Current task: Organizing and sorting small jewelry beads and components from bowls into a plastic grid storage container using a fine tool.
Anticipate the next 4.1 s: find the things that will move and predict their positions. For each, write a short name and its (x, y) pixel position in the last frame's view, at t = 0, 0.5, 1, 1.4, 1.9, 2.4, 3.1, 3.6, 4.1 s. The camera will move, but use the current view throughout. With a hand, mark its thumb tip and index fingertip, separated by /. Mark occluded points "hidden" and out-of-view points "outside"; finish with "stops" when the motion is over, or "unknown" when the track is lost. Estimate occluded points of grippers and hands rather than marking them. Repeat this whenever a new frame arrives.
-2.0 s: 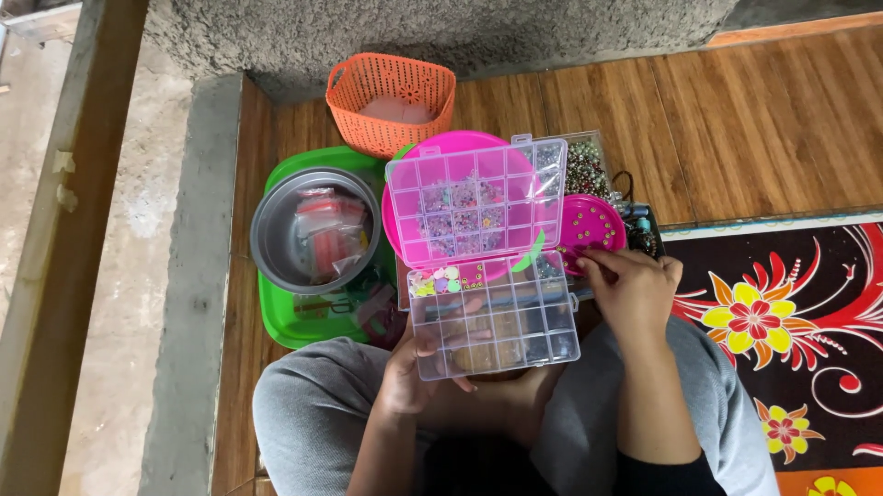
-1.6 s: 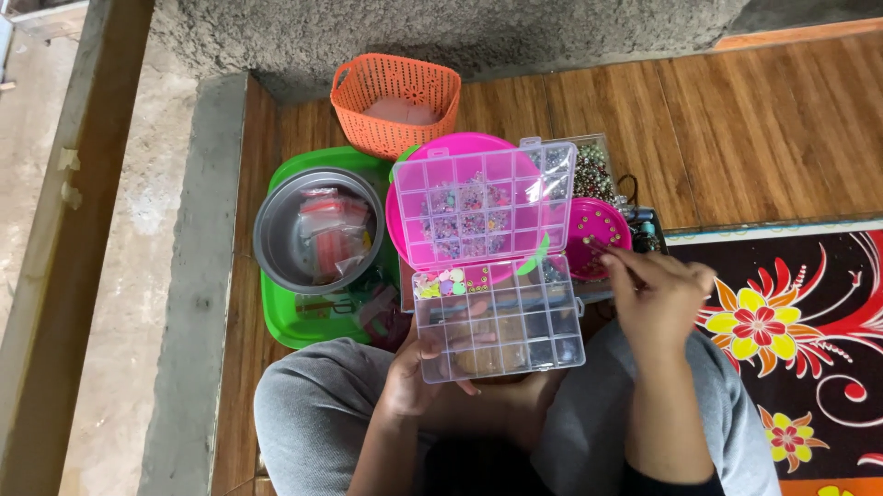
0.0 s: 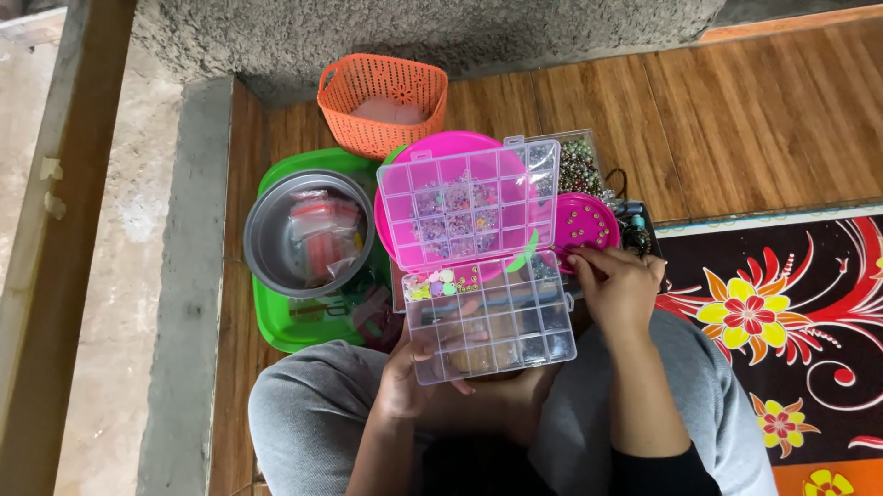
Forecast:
metal tweezers: (577, 254) (591, 241) (592, 221) (595, 225) (499, 286) (608, 230) (586, 231) (600, 222) (584, 233)
right hand: (575, 258)/(577, 254) (595, 248)/(597, 241) (598, 223)/(604, 223) (600, 228)/(605, 230) (506, 288)/(509, 277) (616, 238)/(626, 229) (595, 238)/(604, 228) (609, 223)/(612, 216) (586, 241)/(587, 228)

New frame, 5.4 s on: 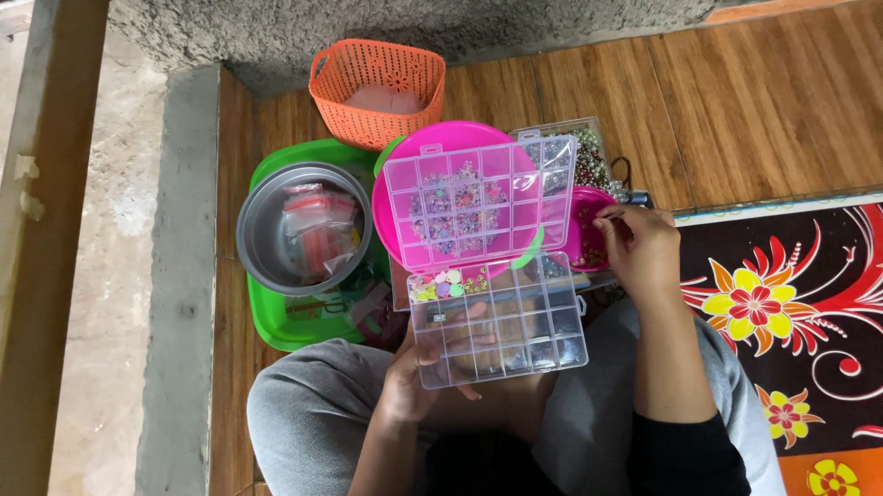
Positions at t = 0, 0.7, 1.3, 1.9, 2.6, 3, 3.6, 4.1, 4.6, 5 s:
clear plastic grid organizer box: (493, 289) (496, 294) (486, 298) (491, 293) (495, 295) (494, 293) (494, 293) (489, 291) (471, 294) (474, 299)
metal tweezers: (599, 219) (522, 265) (603, 202) (627, 205) (633, 206) (603, 209) (611, 211) (549, 265) (583, 252) (584, 254)
left hand: (435, 356)/(437, 282) (440, 359)/(439, 286) (433, 362)/(431, 289) (434, 359)/(431, 282) (437, 361)/(441, 288) (436, 360)/(437, 286) (437, 360)/(435, 284) (431, 362)/(432, 286) (415, 362)/(417, 292) (418, 365)/(423, 299)
right hand: (601, 224)/(604, 216) (529, 269)/(533, 257) (606, 210)/(605, 201) (623, 212)/(624, 204) (633, 214)/(634, 205) (600, 216)/(603, 208) (610, 218)/(613, 213) (542, 269)/(545, 259) (583, 254)/(585, 251) (585, 255)/(585, 254)

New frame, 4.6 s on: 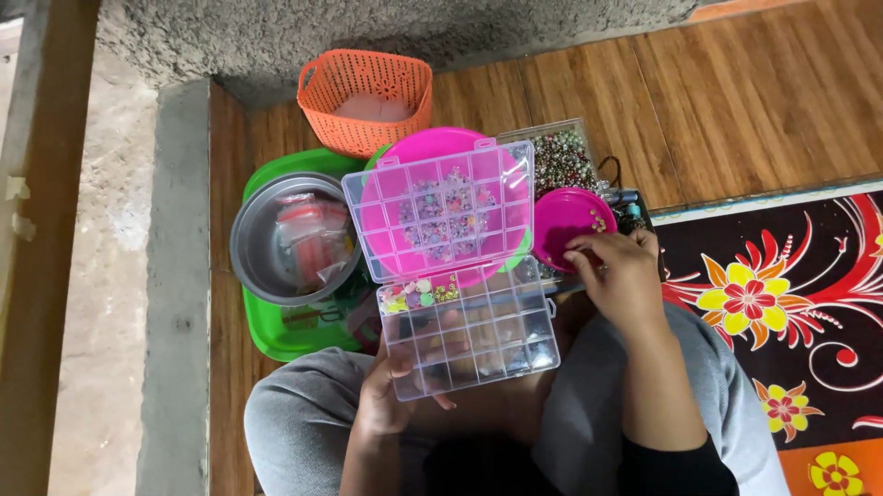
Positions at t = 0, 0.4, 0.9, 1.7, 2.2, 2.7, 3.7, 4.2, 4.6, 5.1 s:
clear plastic grid organizer box: (462, 296) (466, 301) (486, 306) (469, 298) (476, 299) (481, 305) (479, 304) (469, 302) (455, 304) (447, 301)
metal tweezers: (571, 252) (572, 254) (474, 298) (563, 245) (589, 234) (559, 258) (582, 258) (586, 249) (569, 263) (560, 266)
left hand: (407, 365)/(410, 296) (411, 368)/(416, 303) (428, 372)/(432, 301) (416, 366)/(418, 300) (422, 368)/(426, 304) (426, 375)/(429, 300) (422, 371)/(421, 298) (413, 371)/(417, 304) (400, 371)/(404, 307) (392, 372)/(396, 305)
right hand: (571, 254)/(574, 251) (574, 255)/(574, 254) (478, 297)/(479, 291) (561, 251)/(565, 248) (586, 237)/(589, 235) (551, 269)/(556, 259) (581, 263)/(581, 256) (583, 256)/(584, 249) (568, 269)/(570, 264) (561, 269)/(565, 265)

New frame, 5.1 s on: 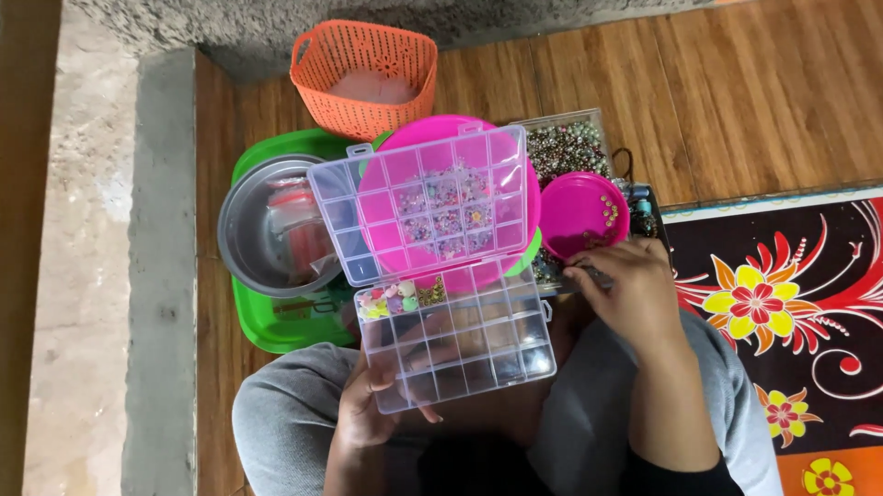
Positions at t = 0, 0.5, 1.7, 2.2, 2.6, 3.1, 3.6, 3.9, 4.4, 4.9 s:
clear plastic grid organizer box: (448, 302) (447, 289) (480, 306) (496, 308) (499, 316) (493, 313) (494, 313) (502, 313) (487, 314) (489, 313)
metal tweezers: (571, 267) (587, 261) (615, 234) (607, 232) (620, 227) (626, 224) (625, 227) (579, 273) (629, 233) (607, 238)
left hand: (390, 379)/(394, 304) (386, 376)/(388, 299) (418, 388)/(417, 308) (436, 378)/(442, 303) (438, 385)/(451, 317) (434, 382)/(443, 314) (434, 384)/(445, 313) (442, 384)/(449, 311) (429, 384)/(439, 313) (430, 383)/(438, 309)
right hand: (571, 271)/(576, 266) (586, 270)/(588, 262) (613, 238)/(615, 231) (605, 236)/(607, 232) (618, 232)/(620, 228) (627, 224)/(626, 224) (626, 227)/(626, 228) (575, 277)/(575, 273) (634, 235)/(631, 227) (608, 241)/(608, 238)

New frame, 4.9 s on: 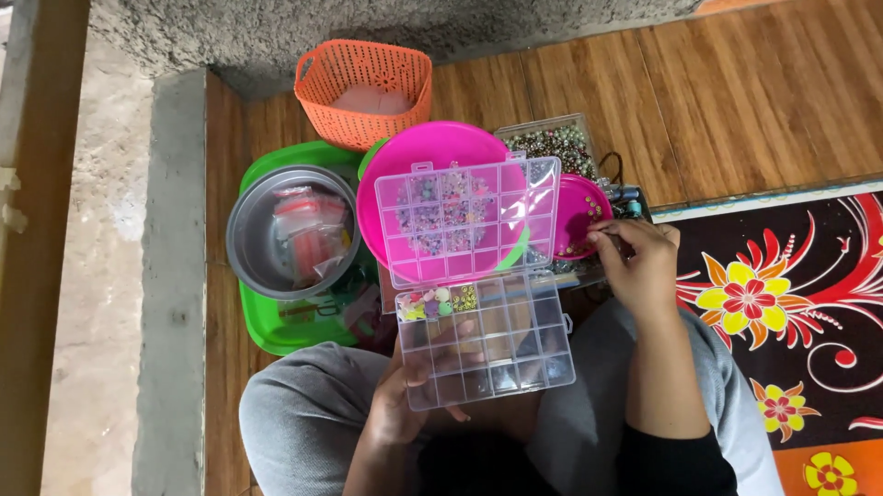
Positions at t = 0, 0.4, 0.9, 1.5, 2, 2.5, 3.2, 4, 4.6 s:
metal tweezers: (592, 234) (614, 230) (567, 260) (581, 242) (593, 240) (629, 205) (609, 199) (608, 230) (631, 217)
right hand: (592, 237)/(593, 234) (613, 235)/(614, 234) (558, 263)/(564, 270) (582, 245)/(585, 240) (593, 245)/(592, 242) (638, 211)/(636, 203) (613, 193)/(617, 200) (607, 230)/(617, 228) (631, 214)/(638, 222)

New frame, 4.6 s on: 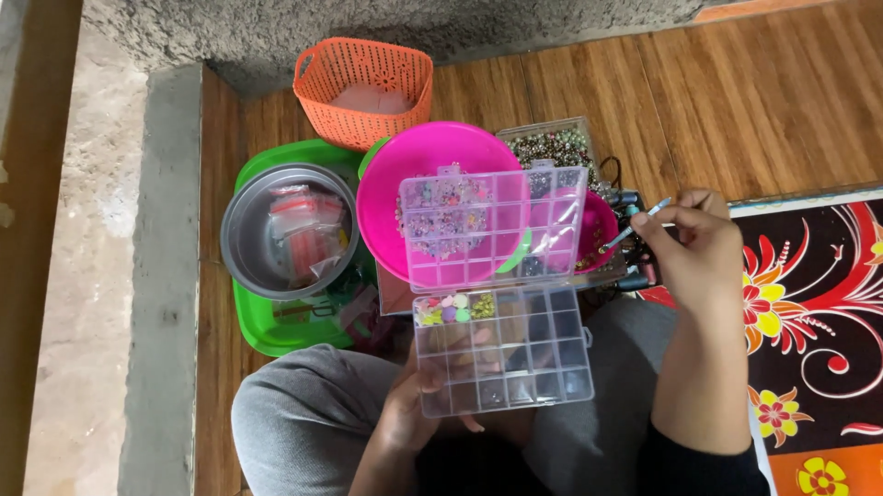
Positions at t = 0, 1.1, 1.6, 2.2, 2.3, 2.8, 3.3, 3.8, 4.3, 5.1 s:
clear plastic grid organizer box: (498, 314) (481, 308) (485, 308) (517, 316) (531, 317) (529, 322) (525, 320) (529, 321) (503, 313) (497, 317)
metal tweezers: (636, 225) (615, 234) (609, 240) (637, 234) (614, 253) (675, 269) (594, 309) (593, 308) (670, 258) (606, 254)
left hand: (438, 379)/(449, 311) (422, 374)/(433, 307) (426, 374)/(433, 305) (454, 376)/(472, 317) (466, 367)/(487, 319) (465, 379)/(490, 333) (460, 384)/(478, 323) (464, 380)/(484, 324) (440, 383)/(454, 320) (433, 379)/(445, 315)
right hand: (636, 222)/(643, 229) (616, 231)/(628, 230) (610, 241)/(622, 246) (636, 231)/(643, 248) (609, 254)/(618, 259) (665, 271)/(668, 268) (589, 316)/(596, 299) (590, 317)/(598, 300) (660, 259)/(670, 254) (603, 257)/(615, 248)

